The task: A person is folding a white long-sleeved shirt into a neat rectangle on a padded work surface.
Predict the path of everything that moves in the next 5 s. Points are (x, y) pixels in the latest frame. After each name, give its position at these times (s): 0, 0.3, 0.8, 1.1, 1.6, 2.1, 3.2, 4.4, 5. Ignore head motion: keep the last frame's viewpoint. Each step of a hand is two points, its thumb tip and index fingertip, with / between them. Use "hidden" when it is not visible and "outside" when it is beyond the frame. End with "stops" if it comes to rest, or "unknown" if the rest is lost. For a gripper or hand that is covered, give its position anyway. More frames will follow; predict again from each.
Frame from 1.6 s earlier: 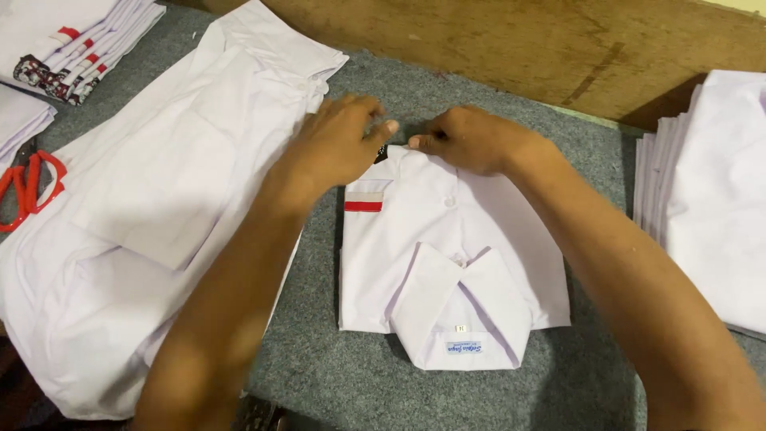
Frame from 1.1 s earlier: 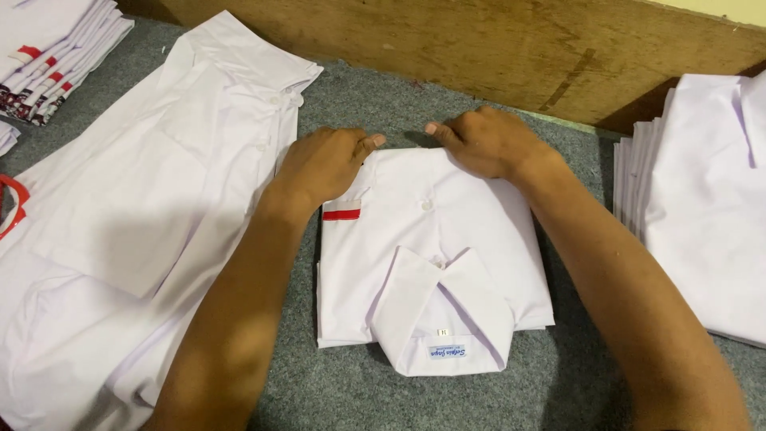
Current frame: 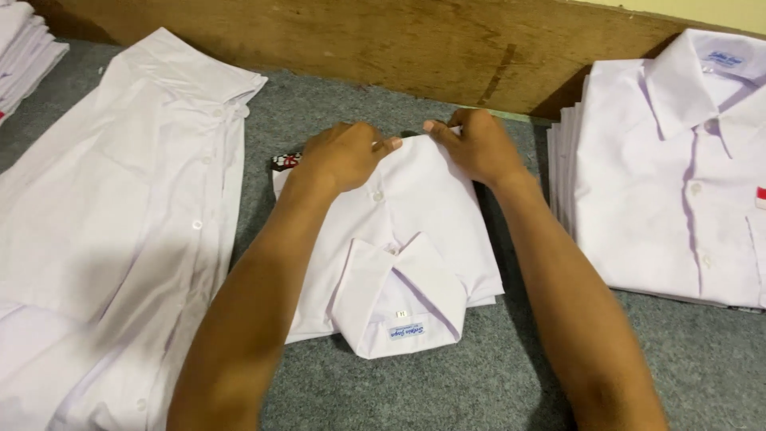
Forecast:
folded white shirt: (389, 239) (380, 238) (363, 180) (393, 186) (395, 181) (401, 185) (404, 214) (410, 215) (401, 215)
left hand: (395, 138)/(376, 161) (377, 146)/(370, 164) (306, 108)/(309, 121) (330, 121)/(325, 141) (333, 138)/(328, 134) (320, 195)/(310, 144) (321, 209)/(320, 179) (323, 223)/(332, 185) (318, 149)/(290, 127)
right hand: (428, 128)/(444, 138) (427, 142)/(446, 169) (445, 147)/(448, 154) (474, 110)/(474, 113) (476, 126)/(485, 111) (474, 126)/(484, 109) (455, 154)/(473, 158) (380, 325)/(373, 271) (481, 253)/(501, 262)

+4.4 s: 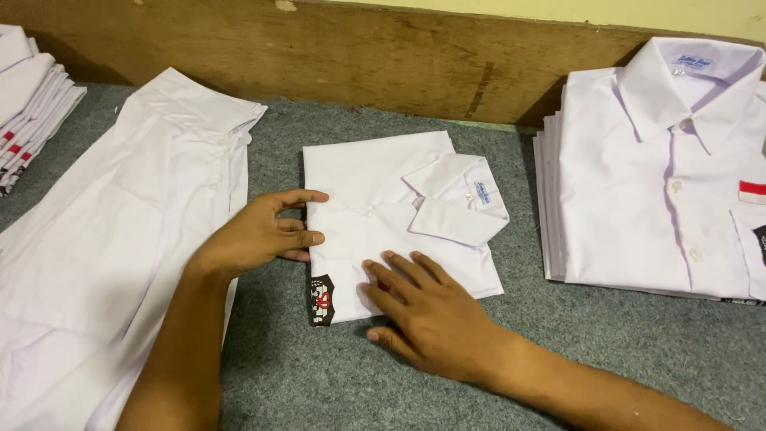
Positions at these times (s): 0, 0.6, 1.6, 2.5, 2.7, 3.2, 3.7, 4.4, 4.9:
folded white shirt: (401, 224) (395, 225) (409, 247) (416, 266) (418, 264) (418, 263) (420, 259) (416, 260) (414, 264)
left hand: (321, 235)/(329, 199) (316, 166)/(290, 147) (331, 210)/(320, 203) (318, 203)/(317, 208) (317, 199)/(317, 204) (315, 182)/(321, 186) (318, 181)/(320, 189) (318, 188)/(317, 188) (312, 205)/(307, 198)
right hand: (375, 328)/(368, 278) (471, 257)/(491, 265) (483, 194)/(509, 173) (494, 193)/(502, 199) (500, 196)/(500, 205) (486, 193)/(495, 201) (491, 194)/(505, 200) (497, 190)/(508, 199) (480, 194)/(486, 183)

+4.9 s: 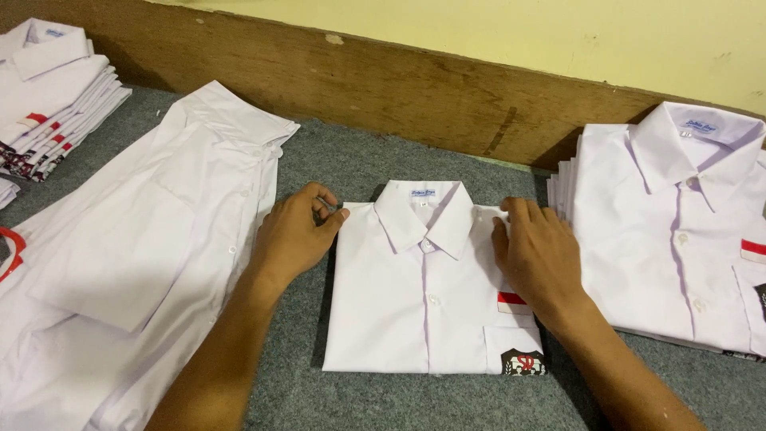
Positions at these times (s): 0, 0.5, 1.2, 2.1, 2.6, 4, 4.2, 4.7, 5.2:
folded white shirt: (431, 285) (432, 281) (430, 283) (430, 283) (430, 282) (704, 222) (694, 233) (717, 230) (688, 231)
left hand: (341, 219)/(335, 212) (362, 381)/(355, 329) (373, 232)/(370, 219) (339, 223)/(332, 241) (352, 233)/(335, 218) (622, 176)/(627, 134) (628, 184)/(631, 141) (622, 201)/(632, 159) (603, 211)/(616, 164)
right hand: (498, 225)/(504, 216) (391, 333)/(387, 280) (378, 359)/(369, 299) (505, 241)/(533, 265) (500, 240)/(521, 245) outside outside (732, 154)/outside (639, 171)/(653, 150)

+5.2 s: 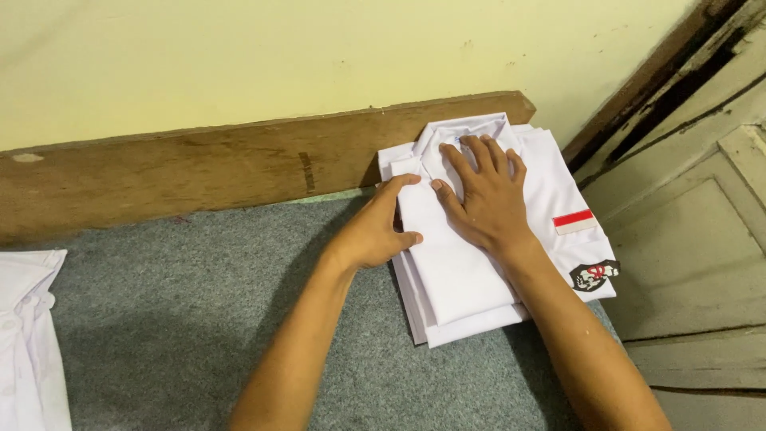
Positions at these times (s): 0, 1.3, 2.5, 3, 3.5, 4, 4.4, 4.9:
unfolded white shirt: (29, 347) (29, 347) outside outside outside outside outside outside
left hand: (416, 236)/(415, 180) (278, 235)/(265, 206) outside outside outside outside outside/(263, 376) (232, 324)/(236, 298)
right hand: (436, 180)/(444, 150) (294, 343)/(290, 291) (299, 338)/(299, 295) outside (58, 189)/(79, 192) (382, 192)/(417, 197) (275, 290)/(268, 292) (235, 369)/(231, 275)

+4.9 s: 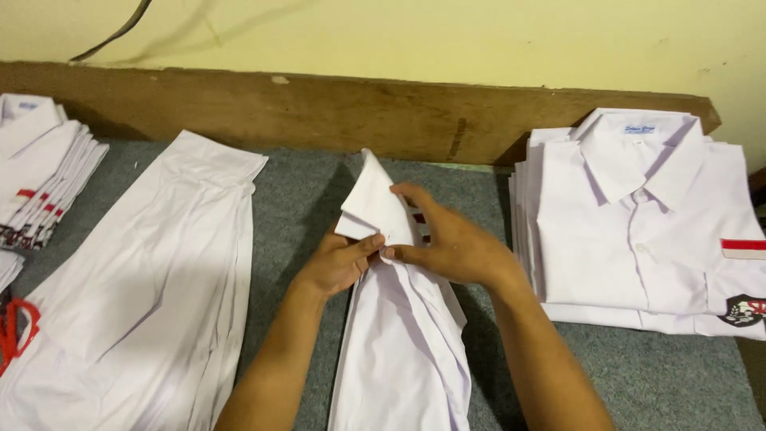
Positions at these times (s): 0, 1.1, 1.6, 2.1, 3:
unfolded white shirt: (401, 329) (369, 386) outside outside (382, 319)
left hand: (385, 232)/(391, 213) (249, 385)/(262, 373) unknown
right hand: (389, 258)/(395, 193) outside/(472, 411) unknown

